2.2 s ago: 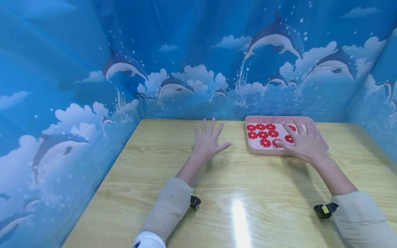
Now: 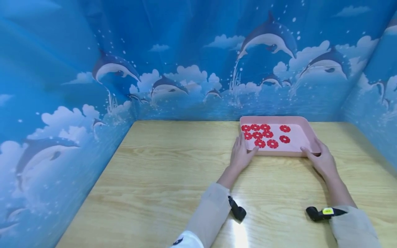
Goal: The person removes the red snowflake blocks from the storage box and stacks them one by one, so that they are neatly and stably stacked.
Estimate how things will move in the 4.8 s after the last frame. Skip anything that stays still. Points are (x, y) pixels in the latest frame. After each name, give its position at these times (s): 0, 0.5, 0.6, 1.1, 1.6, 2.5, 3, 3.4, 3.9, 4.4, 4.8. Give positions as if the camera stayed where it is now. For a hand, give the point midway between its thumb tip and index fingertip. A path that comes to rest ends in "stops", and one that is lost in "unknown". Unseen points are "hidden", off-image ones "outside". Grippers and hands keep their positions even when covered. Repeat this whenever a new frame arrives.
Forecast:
pink plastic storage tray: (279, 136) (275, 140) (274, 141) (267, 144) (262, 147) (252, 153) (246, 156) (242, 158) (236, 162) (230, 165) (228, 166)
red snowflake block: (285, 139) (280, 143) (279, 144) (274, 147) (269, 150) (259, 156) (253, 159) (249, 160) (243, 164) (238, 167) (235, 169)
red snowflake block: (285, 129) (281, 132) (280, 133) (275, 136) (270, 138) (260, 143) (255, 145) (251, 147) (246, 150) (241, 153) (239, 155)
red snowflake block: (272, 144) (268, 148) (267, 149) (261, 152) (256, 156) (245, 162) (240, 164) (235, 166) (229, 170) (224, 173) (221, 175)
left hand: (250, 139) (244, 143) (243, 144) (237, 148) (231, 150) (220, 156) (213, 160) (208, 162) unknown

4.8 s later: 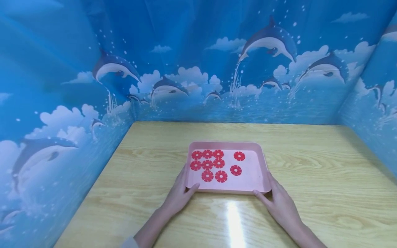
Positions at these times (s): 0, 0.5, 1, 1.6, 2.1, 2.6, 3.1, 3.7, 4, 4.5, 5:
red snowflake block: (236, 170) (236, 170) (236, 170) (236, 170) (236, 170) (236, 171) (236, 172) (237, 171) (240, 169) (256, 165) (275, 159)
left hand: (192, 172) (188, 160) (188, 155) stops
right hand: (261, 180) (256, 168) (238, 166) (236, 171) (236, 172) (236, 174) (235, 175) (236, 174) (239, 172) (257, 167) (276, 161)

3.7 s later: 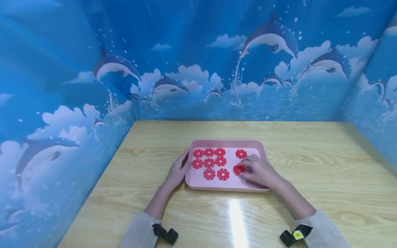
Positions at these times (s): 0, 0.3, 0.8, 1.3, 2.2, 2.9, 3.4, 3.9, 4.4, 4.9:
red snowflake block: (239, 169) (241, 167) (258, 162) (277, 156) (283, 164) stops
right hand: (238, 172) (241, 170) (258, 165) (278, 159) (284, 165) (284, 167) (283, 167) (279, 161) (253, 151) (239, 151)

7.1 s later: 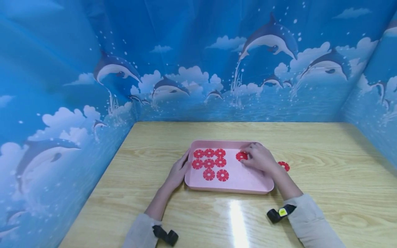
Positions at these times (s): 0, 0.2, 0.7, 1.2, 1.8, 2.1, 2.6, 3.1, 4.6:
red snowflake block: (242, 156) (242, 156) (243, 153) (256, 152) (277, 152) (284, 156) (285, 163) stops
right hand: (240, 156) (240, 155) (242, 154) (257, 153) (278, 154) (284, 157) (286, 162) stops

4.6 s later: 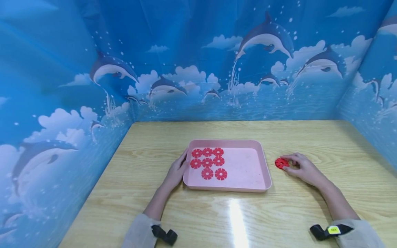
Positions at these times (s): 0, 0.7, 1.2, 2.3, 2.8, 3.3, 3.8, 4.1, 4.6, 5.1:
red snowflake block: (221, 174) (221, 174) (221, 174) (221, 174) (221, 174) (221, 175) (222, 175) (222, 175) (225, 173) (238, 165)
right hand: (282, 163) (282, 163) (282, 162) (223, 169) (220, 175) (219, 176) (219, 177) (219, 177) (222, 175) (236, 168)

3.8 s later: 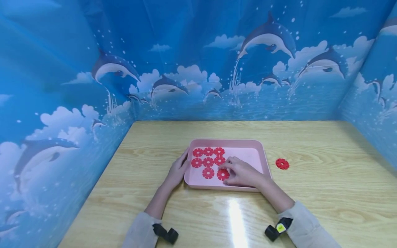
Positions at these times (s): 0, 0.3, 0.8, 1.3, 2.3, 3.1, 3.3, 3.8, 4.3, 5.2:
red snowflake block: (223, 174) (223, 174) (226, 172) (239, 165) (279, 155) (286, 161) (285, 162) stops
right hand: (220, 176) (220, 176) (223, 175) (237, 167) (277, 157) (284, 161) (283, 162) stops

